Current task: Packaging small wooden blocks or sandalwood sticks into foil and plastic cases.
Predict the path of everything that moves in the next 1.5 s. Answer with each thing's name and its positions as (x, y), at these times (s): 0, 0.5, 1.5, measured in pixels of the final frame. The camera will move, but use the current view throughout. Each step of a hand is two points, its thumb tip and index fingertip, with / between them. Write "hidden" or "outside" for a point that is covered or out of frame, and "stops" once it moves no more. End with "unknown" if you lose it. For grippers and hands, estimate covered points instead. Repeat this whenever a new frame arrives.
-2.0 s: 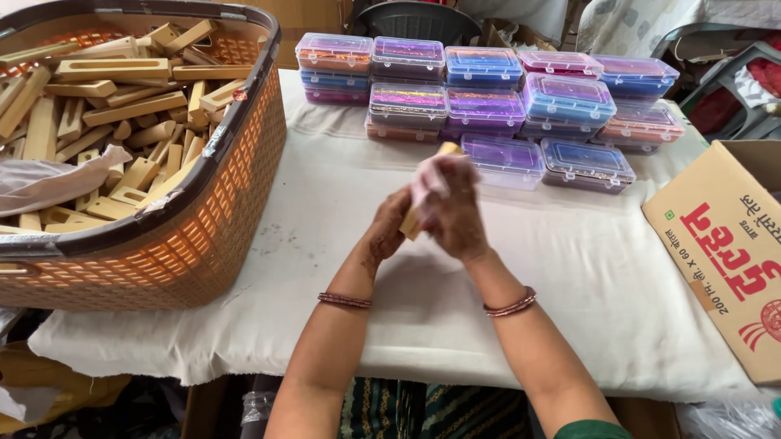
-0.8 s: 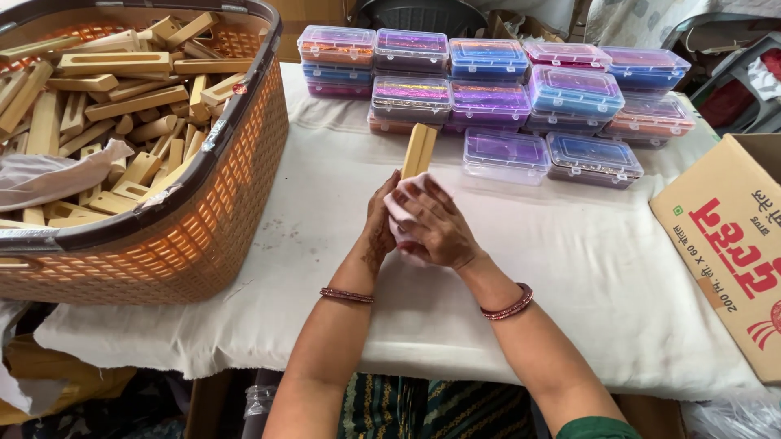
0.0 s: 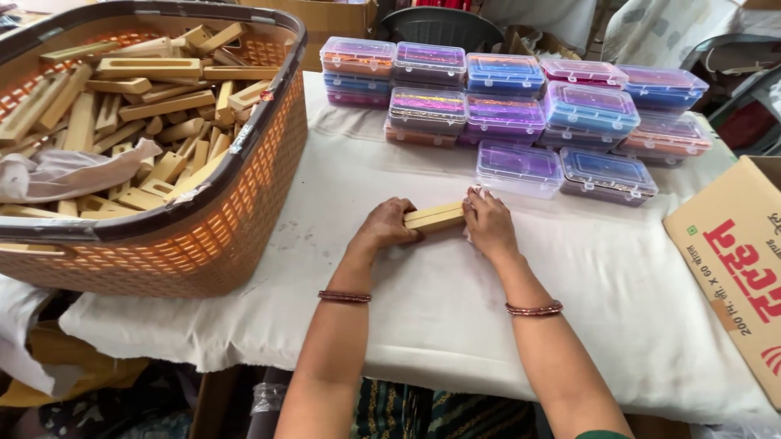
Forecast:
pink cloth: (476, 199) (475, 215) (454, 220)
right hand: (464, 203)/(466, 191) (473, 191)/(461, 210) (448, 206)/(444, 226)

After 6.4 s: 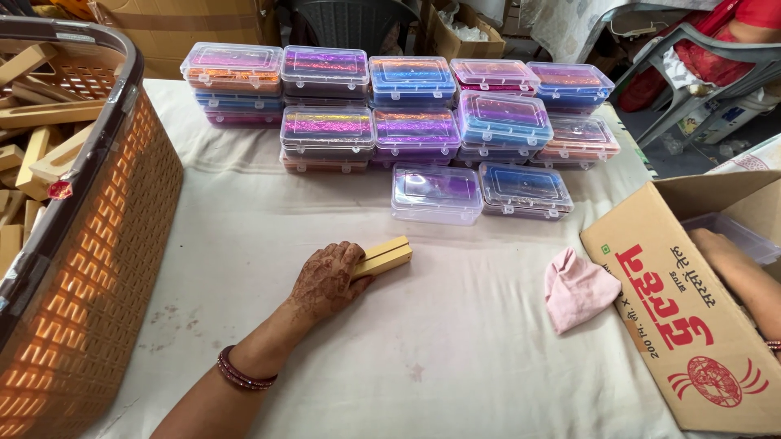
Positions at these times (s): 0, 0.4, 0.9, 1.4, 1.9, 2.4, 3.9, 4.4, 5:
pair of wooden blocks: (370, 261) (370, 261) (370, 261) (370, 261) (370, 261) (370, 261) (370, 261) (349, 257) (347, 263)
blue and silver foil sheet: hidden hidden (700, 223) (718, 213) (696, 223) (462, 279) (318, 224) (346, 249) (335, 261)
left hand: (369, 278)/(358, 260) (371, 281)/(359, 261) (375, 281)/(364, 261) (374, 283)/(366, 263) (373, 290)/(365, 270) (378, 290)/(369, 255) (264, 228)/(257, 197) (330, 247)/(326, 219) (299, 228)/(278, 195)

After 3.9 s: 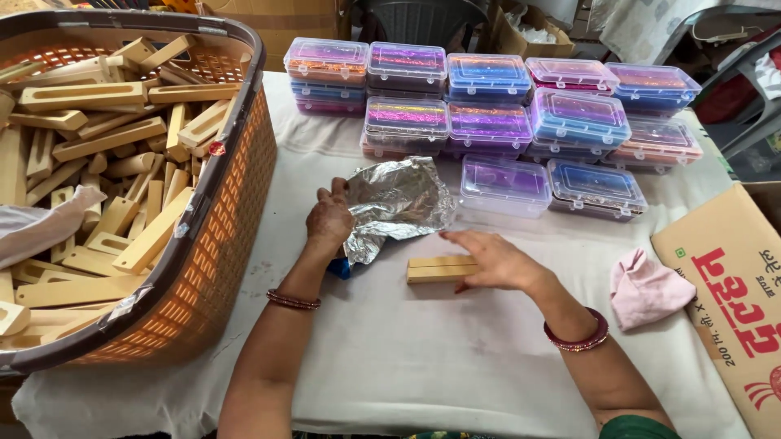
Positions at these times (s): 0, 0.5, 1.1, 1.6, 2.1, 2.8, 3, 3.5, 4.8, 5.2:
pair of wooden blocks: (444, 268) (433, 235) (425, 242) (430, 248) (431, 248) (439, 229) (458, 221) (446, 238) (423, 256) (420, 251)
blue and silver foil sheet: (393, 207) (417, 232) (408, 242) (407, 239) (410, 232) (406, 245) (426, 238) (430, 243) (435, 248) (430, 241)
left hand: (345, 207)/(340, 179) (403, 230)/(400, 204) (380, 209)/(359, 178) (382, 204)/(363, 183) (387, 200)/(383, 200) (359, 198)/(358, 192) (378, 216)/(368, 202) (379, 223)/(375, 215) (394, 276)/(397, 242) (397, 270)/(405, 239)
right hand: (459, 281)/(447, 231) (437, 258)/(433, 225) (431, 259)/(433, 231) (443, 265)/(433, 238) (446, 265)/(435, 237) (452, 247)/(450, 222) (464, 233)/(464, 206) (447, 250)/(448, 229) (452, 230)/(448, 226) (440, 285)/(436, 240)

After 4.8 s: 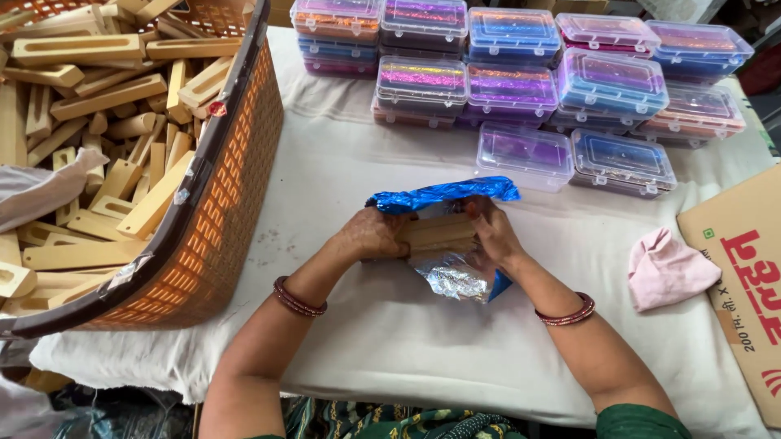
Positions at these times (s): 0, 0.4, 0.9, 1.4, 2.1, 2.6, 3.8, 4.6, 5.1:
blue and silver foil sheet: (449, 226) (445, 219) (441, 215) (452, 214) (446, 208) (433, 208) (440, 215) (441, 223) (438, 223)
left hand: (405, 254)/(409, 218) (409, 248)/(418, 216) (411, 248)/(411, 219) (440, 251)/(446, 217) (425, 225)/(417, 211) (426, 221)/(418, 206) (419, 211)/(416, 205) (448, 243)/(455, 224) (444, 244)/(454, 230)
right hand: (469, 207)/(464, 203) (455, 265)/(451, 217) (470, 276)/(452, 250) (472, 225)/(470, 219) (435, 257)/(442, 251) (452, 241)/(450, 220) (448, 250)/(446, 219) (457, 237)/(455, 215) (452, 252)/(448, 232)

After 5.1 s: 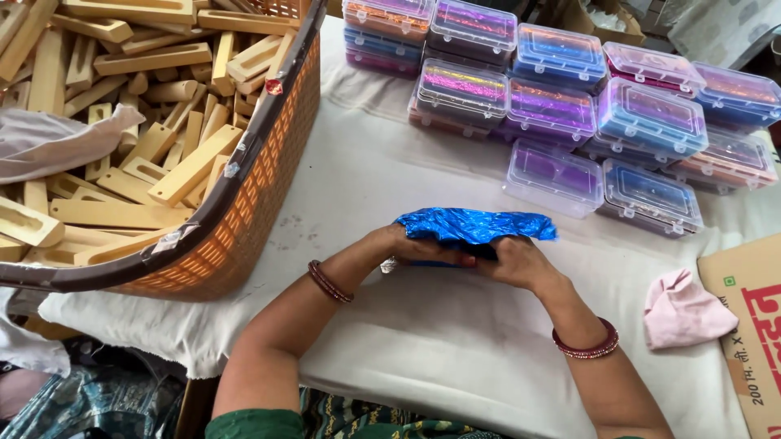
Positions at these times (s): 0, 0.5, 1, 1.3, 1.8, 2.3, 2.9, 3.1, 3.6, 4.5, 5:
blue and silver foil sheet: (464, 233) (464, 214) (472, 228) (467, 226) (465, 227) (462, 218) (455, 231) (453, 232) (460, 223) (474, 234) (469, 237)
left hand: (470, 254)/(479, 242) (471, 252)/(464, 214) (459, 234)/(455, 225) (455, 235)/(453, 226) (449, 226)/(450, 221) (458, 218)/(442, 221) (432, 235)/(429, 229) (398, 223)/(408, 221) (468, 261)/(466, 237) (458, 249)/(461, 248) (456, 251)/(460, 246)
right hand: (474, 264)/(471, 243) (466, 247)/(470, 238) (504, 217)/(507, 213) (468, 254)/(475, 240) (461, 263)/(470, 234) (463, 257)/(471, 232) (464, 263)/(471, 237) (464, 262)/(473, 237) (477, 259)/(476, 233) (515, 225)/(515, 217) (507, 243)/(500, 233)

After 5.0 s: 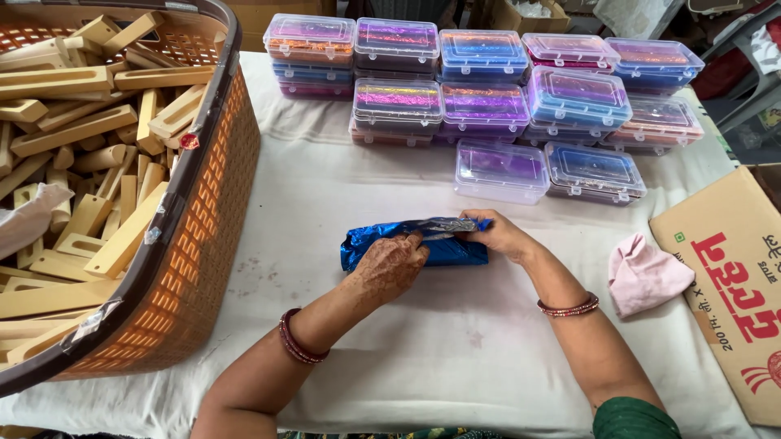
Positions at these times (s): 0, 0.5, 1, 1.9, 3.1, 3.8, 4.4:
blue and silver foil sheet: (422, 243) (432, 228) (420, 230) (424, 236) (420, 237) stops
left hand: (410, 260)/(414, 254) (413, 232)/(410, 195) (391, 217)/(362, 171) (390, 235)/(385, 230) (382, 235)/(384, 230) (383, 240)/(374, 239) (384, 235)/(380, 229)
right hand: (460, 241)/(452, 232) (450, 236)/(445, 215) (450, 234)/(446, 212) (454, 240)/(455, 234) (456, 236)/(452, 228) (452, 243)/(454, 241) (454, 244)/(449, 232)

